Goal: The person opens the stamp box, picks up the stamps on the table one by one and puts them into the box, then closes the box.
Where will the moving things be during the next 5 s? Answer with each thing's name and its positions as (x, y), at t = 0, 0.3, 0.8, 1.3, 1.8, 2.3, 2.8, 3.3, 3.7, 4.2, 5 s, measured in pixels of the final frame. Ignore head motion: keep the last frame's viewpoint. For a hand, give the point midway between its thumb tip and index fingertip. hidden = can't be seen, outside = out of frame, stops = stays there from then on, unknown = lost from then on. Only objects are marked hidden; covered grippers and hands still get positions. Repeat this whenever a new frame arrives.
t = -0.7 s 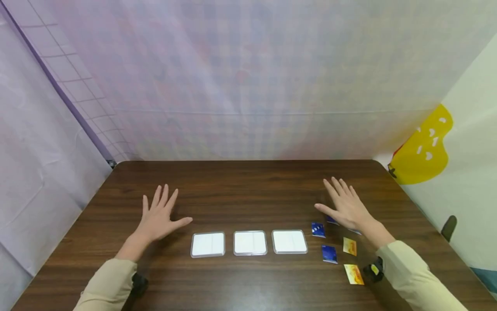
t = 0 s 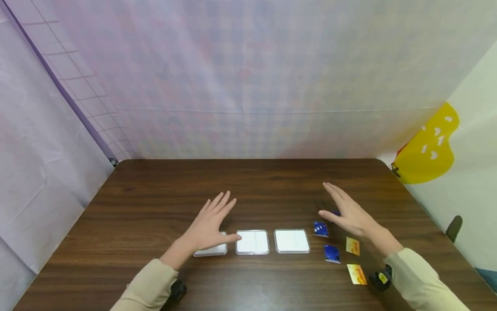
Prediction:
clear plastic box lid: (292, 240) (292, 240) (292, 240) (292, 240) (292, 240) (292, 240) (292, 240) (292, 240) (292, 240) (295, 230) (291, 211)
left hand: (245, 215) (261, 222) (274, 234) (278, 239) (281, 240) stops
right hand: (327, 197) (326, 201) (314, 217) (309, 236) (307, 238) (306, 239) (307, 240) (306, 240) (305, 239) (310, 229) (305, 209)

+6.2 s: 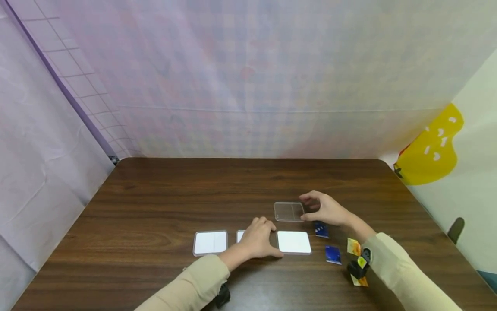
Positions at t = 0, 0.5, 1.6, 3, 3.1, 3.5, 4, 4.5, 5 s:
clear plastic box lid: (241, 237) (241, 237) (253, 243) (255, 232) (257, 227) (254, 213) stops
left hand: (285, 240) (261, 233) (247, 242) stops
right hand: (306, 206) (290, 218) (270, 239) (272, 230) (273, 226) (271, 213) (267, 209) stops

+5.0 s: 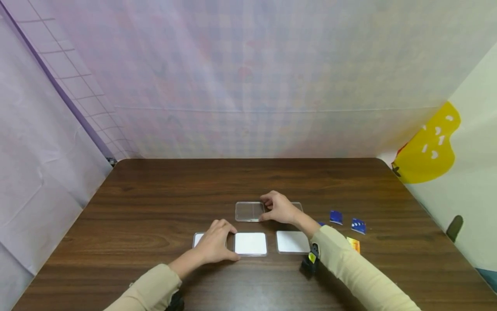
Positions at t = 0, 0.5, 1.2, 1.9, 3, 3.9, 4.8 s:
clear plastic box lid: (199, 239) (199, 239) (199, 239) (210, 244) (210, 244) (218, 219) (213, 215)
left hand: (246, 243) (235, 238) (208, 243) stops
right hand: (266, 207) (266, 208) (238, 234) (231, 241) (229, 240) (235, 217) (230, 212)

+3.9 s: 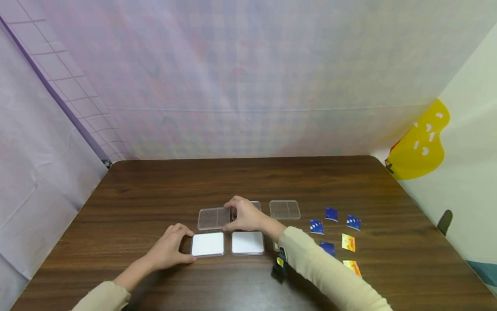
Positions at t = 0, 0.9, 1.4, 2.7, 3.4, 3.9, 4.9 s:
left hand: (204, 245) (205, 245) (205, 245) (263, 230) (284, 237) (282, 236) unknown
right hand: (232, 216) (227, 212) (227, 210) (292, 210) (321, 223) stops

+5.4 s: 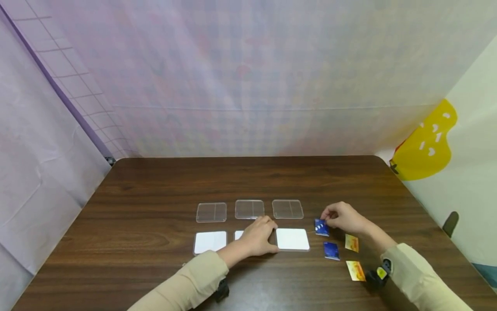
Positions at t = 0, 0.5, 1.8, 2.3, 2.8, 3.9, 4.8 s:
blue stamp with white pattern: (322, 227) (320, 227) (286, 238) stops
right hand: (329, 220) (329, 219) (294, 228) (293, 228) (295, 224) (360, 212) (361, 219)

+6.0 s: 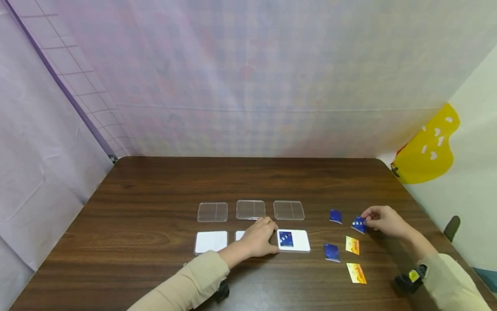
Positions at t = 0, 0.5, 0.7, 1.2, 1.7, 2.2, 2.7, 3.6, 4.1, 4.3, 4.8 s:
blue stamp with white pattern: (359, 225) (356, 224) (349, 223) (326, 229) (305, 238) (302, 238) stops
right hand: (366, 220) (363, 217) (357, 216) (333, 220) (313, 228) (308, 230) (307, 230) (320, 219) (340, 211) stops

